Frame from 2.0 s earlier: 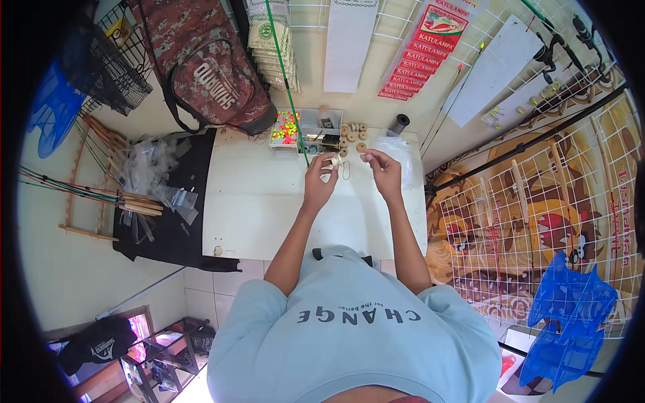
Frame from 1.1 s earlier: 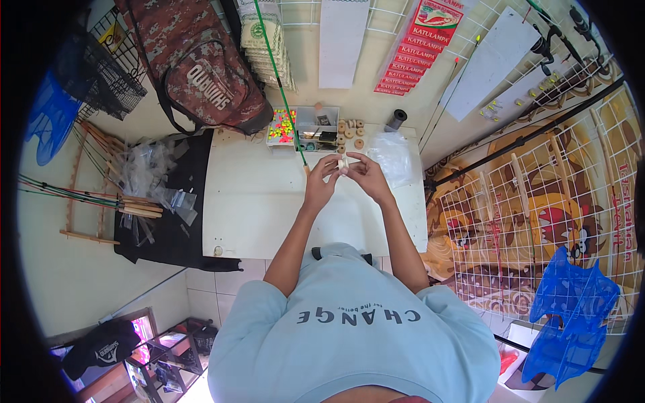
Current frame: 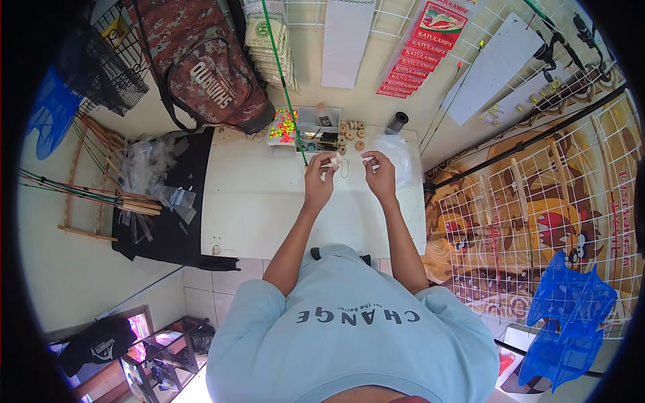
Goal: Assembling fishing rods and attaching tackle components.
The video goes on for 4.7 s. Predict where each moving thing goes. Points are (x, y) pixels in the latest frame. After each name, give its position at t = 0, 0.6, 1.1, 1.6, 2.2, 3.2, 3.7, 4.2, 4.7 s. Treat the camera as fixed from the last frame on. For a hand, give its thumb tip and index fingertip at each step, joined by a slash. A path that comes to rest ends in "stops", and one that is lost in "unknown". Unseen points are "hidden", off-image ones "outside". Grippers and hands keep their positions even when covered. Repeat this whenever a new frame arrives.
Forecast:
right hand: (366, 164)/(364, 158) (359, 163)/(355, 145) (341, 172)/(343, 156) (381, 153)/(380, 149) (342, 168)/(347, 153) (350, 164)/(344, 143) (351, 168)/(345, 152) (375, 152)/(373, 141) (351, 172)/(338, 147)

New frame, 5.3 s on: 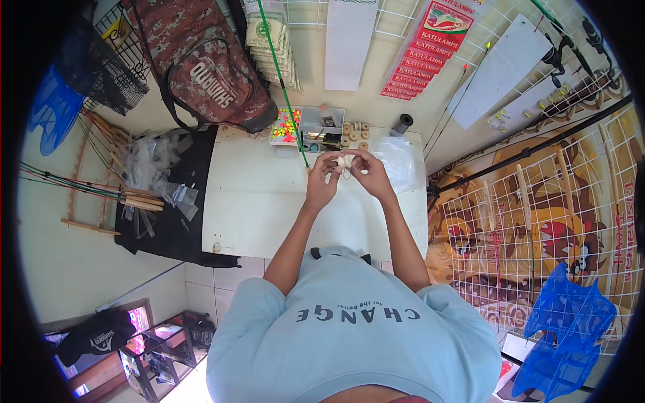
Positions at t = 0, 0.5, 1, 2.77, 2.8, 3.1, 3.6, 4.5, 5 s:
small wooden spool of fishing line: (346, 161) (343, 159) (331, 157) (337, 157) (337, 156) (336, 158) (347, 158) (342, 151) (352, 144)
left hand: (341, 169)/(337, 154) (341, 167)/(336, 152) (330, 165)/(327, 151) (335, 165)/(332, 152) (335, 165)/(332, 152) (336, 164)/(334, 152) (344, 164)/(340, 152) (342, 157)/(341, 145) (350, 154)/(347, 139)
right hand: (351, 170)/(347, 153) (347, 168)/(351, 148) (386, 157)/(384, 151) (357, 160)/(352, 152) (358, 159)/(354, 151) (377, 156)/(373, 146) (353, 168)/(352, 144) (379, 158)/(377, 153) (353, 156)/(358, 136)

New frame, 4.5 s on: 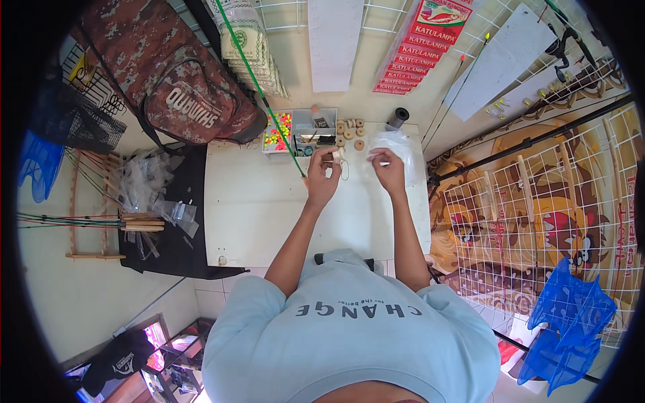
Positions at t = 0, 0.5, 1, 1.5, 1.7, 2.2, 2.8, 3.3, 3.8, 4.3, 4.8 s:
small wooden spool of fishing line: (338, 154) (347, 147) (339, 147) (344, 152) (343, 155) (345, 159) (340, 156) (339, 155) (350, 159) (358, 156) (387, 160)
left hand: (338, 161)/(336, 149) (346, 157)/(342, 142) (340, 155)/(336, 142) (341, 160)/(338, 144) (340, 161)/(337, 145) (343, 165)/(340, 150) (340, 163)/(337, 152) (340, 163)/(337, 150) (347, 166)/(342, 150) (358, 168)/(352, 146) (352, 170)/(347, 157)
right hand: (376, 157)/(374, 151) (350, 160)/(353, 138) (375, 149)/(376, 143) (351, 161)/(346, 143) (350, 163)/(346, 146) (351, 169)/(347, 151) (366, 158)/(362, 147) (374, 163)/(372, 153) (359, 166)/(357, 150) (363, 164)/(362, 152) (384, 167)/(386, 150)

